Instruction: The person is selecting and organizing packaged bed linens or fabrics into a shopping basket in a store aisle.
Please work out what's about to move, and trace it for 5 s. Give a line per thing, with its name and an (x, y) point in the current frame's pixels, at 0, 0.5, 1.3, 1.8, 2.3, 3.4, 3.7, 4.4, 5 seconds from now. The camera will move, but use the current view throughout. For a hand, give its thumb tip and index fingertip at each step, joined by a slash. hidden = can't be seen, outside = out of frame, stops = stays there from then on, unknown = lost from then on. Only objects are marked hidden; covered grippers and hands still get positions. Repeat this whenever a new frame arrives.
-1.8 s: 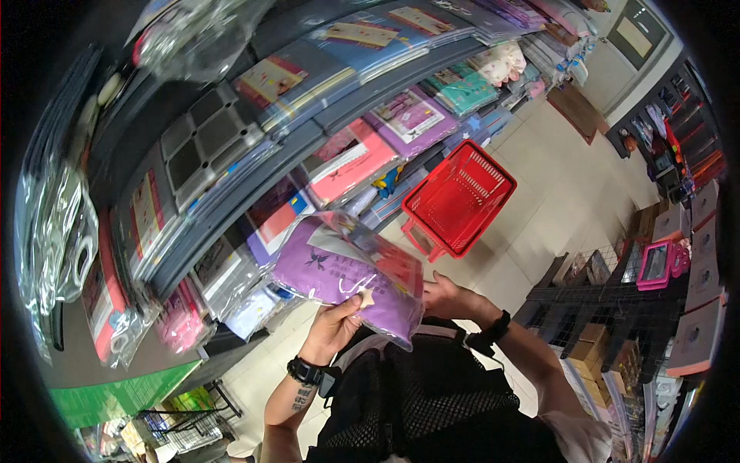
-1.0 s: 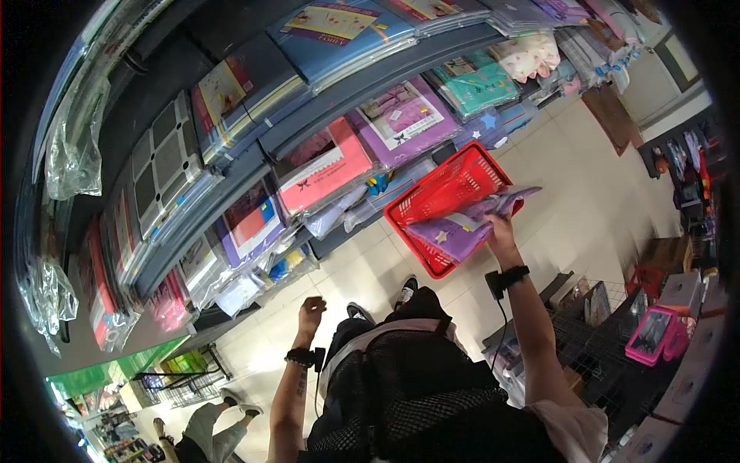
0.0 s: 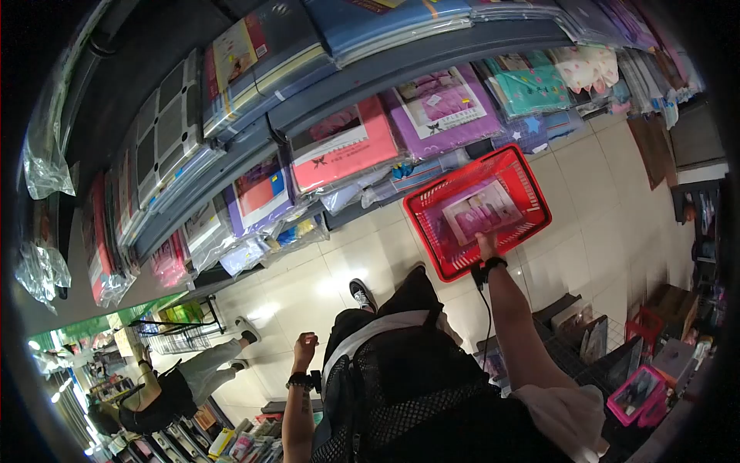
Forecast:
gray bed linen package: (208, 231) (208, 231) (208, 231) (208, 231) (207, 234) (176, 269) (209, 282) (439, 273) (491, 212)
left hand: (315, 337)/(313, 335) (319, 339)/(316, 337) (318, 344)/(314, 341) (297, 320)/(292, 315) (206, 247)/(188, 255) (156, 293)/(158, 283) (171, 306)/(179, 295) (281, 276)/(286, 267) (287, 281)/(288, 280)
right hand: (476, 231)/(481, 221) (489, 250)/(489, 249) (489, 244)/(490, 244) (479, 245)/(484, 247) (453, 284)/(466, 281) (330, 290)/(331, 277) (258, 302)/(261, 300) (461, 304)/(464, 293) (508, 216)/(511, 206)

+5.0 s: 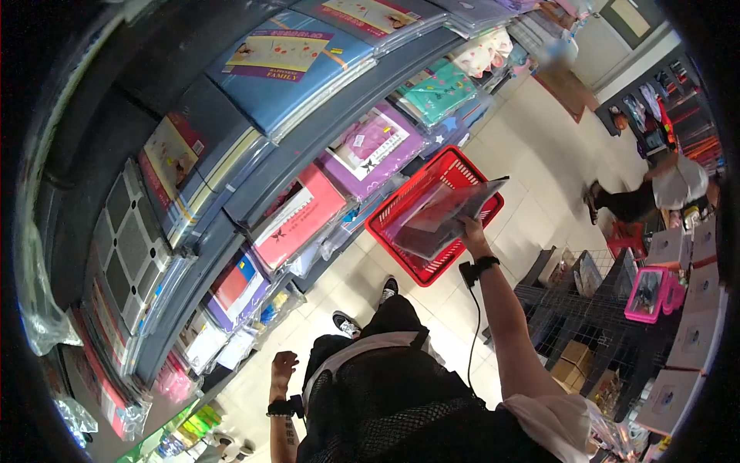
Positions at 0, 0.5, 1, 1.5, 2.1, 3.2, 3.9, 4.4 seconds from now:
gray bed linen package: (445, 218) (431, 216) (431, 221) (431, 221) (431, 221) (431, 221) (431, 221) hidden
light gray linen package with brown photo: (199, 339) (199, 339) (199, 339) (199, 339) (199, 339) (196, 340) (247, 373) (415, 245)
left hand: (293, 355)/(292, 353) (301, 366)/(301, 364) (266, 364)/(284, 376) (240, 375)/(244, 372) (201, 363)/(207, 364) (176, 352)/(177, 343) (217, 420)/(219, 398) (279, 362)/(279, 347)
right hand: (461, 215)/(461, 205) (447, 227)/(446, 226) (430, 234)/(431, 238) (393, 284)/(398, 283) (402, 316)/(406, 316) (395, 313)/(398, 313) (285, 367)/(273, 360) (432, 281)/(429, 265)

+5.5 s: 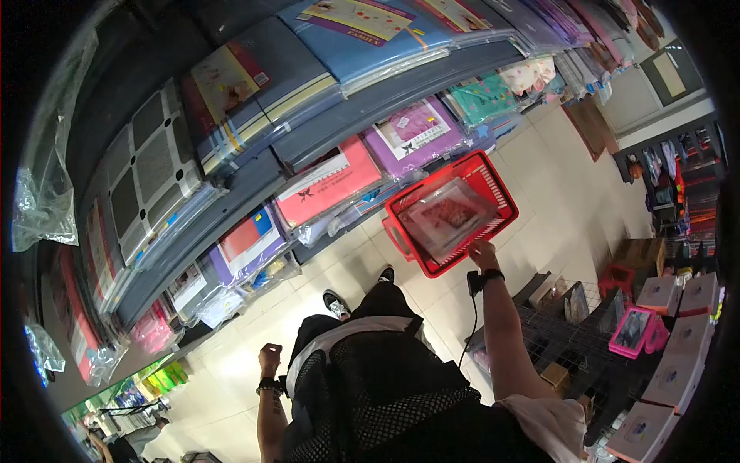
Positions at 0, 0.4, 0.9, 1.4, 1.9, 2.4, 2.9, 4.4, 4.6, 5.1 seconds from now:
dark gray bed linen package: (193, 287) (193, 287) (193, 287) (193, 287) (190, 289) (178, 294) (178, 328) (484, 255) (476, 236) (467, 216)
left hand: (281, 347)/(278, 349) (282, 363)/(280, 357) (239, 328)/(243, 324) (191, 307)/(202, 301) (187, 293)/(194, 293) (164, 289)/(167, 280) (180, 349)/(182, 336) (288, 346)/(288, 349) (281, 341)/(285, 345) (279, 352)/(285, 355)
right hand: (471, 244)/(472, 240) (451, 260)/(453, 267) (420, 296)/(421, 294) (421, 309)/(421, 308) (421, 323)/(422, 322) (420, 308)/(421, 306) (363, 290)/(361, 282) (500, 260)/(503, 249) (496, 238)/(497, 226) (488, 217)/(493, 207)

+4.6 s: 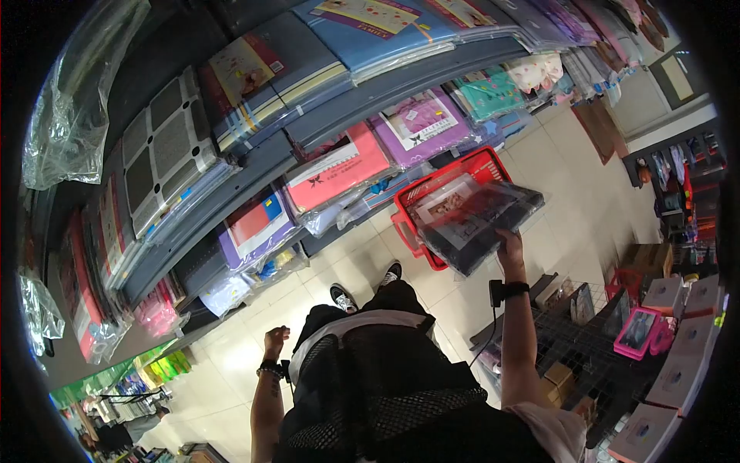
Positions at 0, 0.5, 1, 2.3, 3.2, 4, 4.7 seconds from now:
dark gray bed linen package: (481, 225) (473, 206) (461, 203) (437, 224) stops
violet linen package with red and blue photo: (257, 226) (257, 226) (257, 226) (259, 227) (247, 275) (342, 253) (471, 245)
left hand: (285, 327)/(289, 331) (283, 338)/(288, 341) (289, 347)/(290, 348) (234, 258)/(233, 268) (227, 333)/(226, 321) (262, 303)/(269, 304) (275, 333)/(276, 335)
right hand: (501, 229)/(502, 217) (493, 208)/(498, 199) (480, 210)/(484, 204) (434, 324)/(435, 323) (300, 276)/(289, 283) (366, 284)/(366, 265) (492, 250)/(491, 240)

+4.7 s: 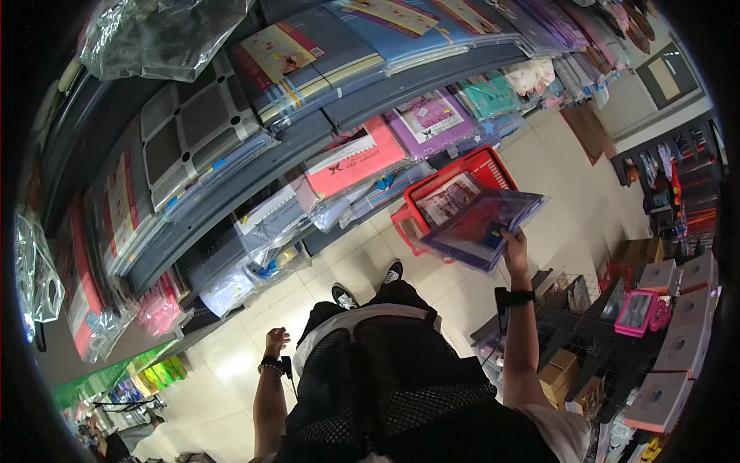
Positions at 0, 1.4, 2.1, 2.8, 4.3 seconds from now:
violet linen package with red and blue photo: (483, 228) (455, 214) (455, 214) (455, 214) hidden
blue-gray and pale pink linen package: (273, 220) (272, 212) (268, 258) (361, 310) (462, 204)
left hand: (285, 328)/(286, 330) (251, 238)/(250, 245) (238, 319)/(242, 311) (248, 292)/(251, 293) (251, 239)/(250, 243)
right hand: (504, 230)/(502, 222) (450, 310)/(450, 308) (338, 270)/(324, 276) (396, 300)/(386, 300) (447, 296)/(447, 297)

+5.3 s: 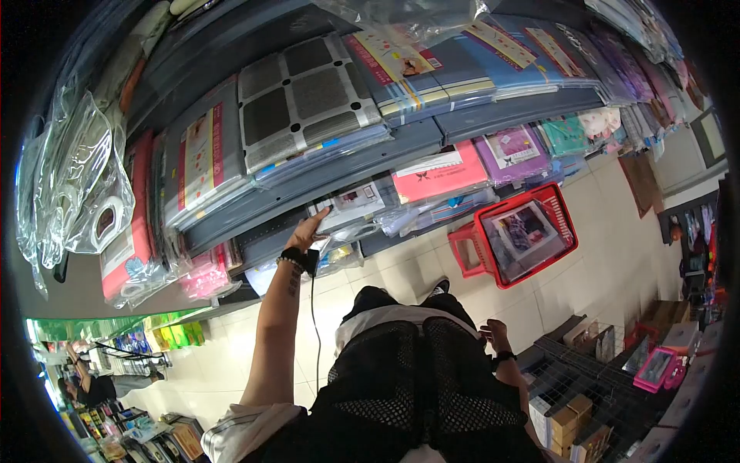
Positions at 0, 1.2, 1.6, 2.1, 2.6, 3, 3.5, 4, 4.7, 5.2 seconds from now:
gray linen package with white handle: (354, 204) (385, 306) (464, 309) (562, 258) (525, 234) (521, 234) stops
left hand: (326, 209)/(329, 213) (335, 317)/(338, 303) (426, 301)/(429, 293) (428, 296)/(422, 295) (407, 375)/(407, 377) (419, 330)/(415, 330) (403, 359)/(401, 361) (394, 346)/(401, 361) (401, 368)/(396, 368) (408, 367)/(403, 361)
right hand: (490, 320)/(488, 320) (435, 301)/(424, 302) (511, 311)/(503, 307) (585, 260)/(588, 249) (532, 258)/(526, 254) (522, 262)/(522, 263) stops

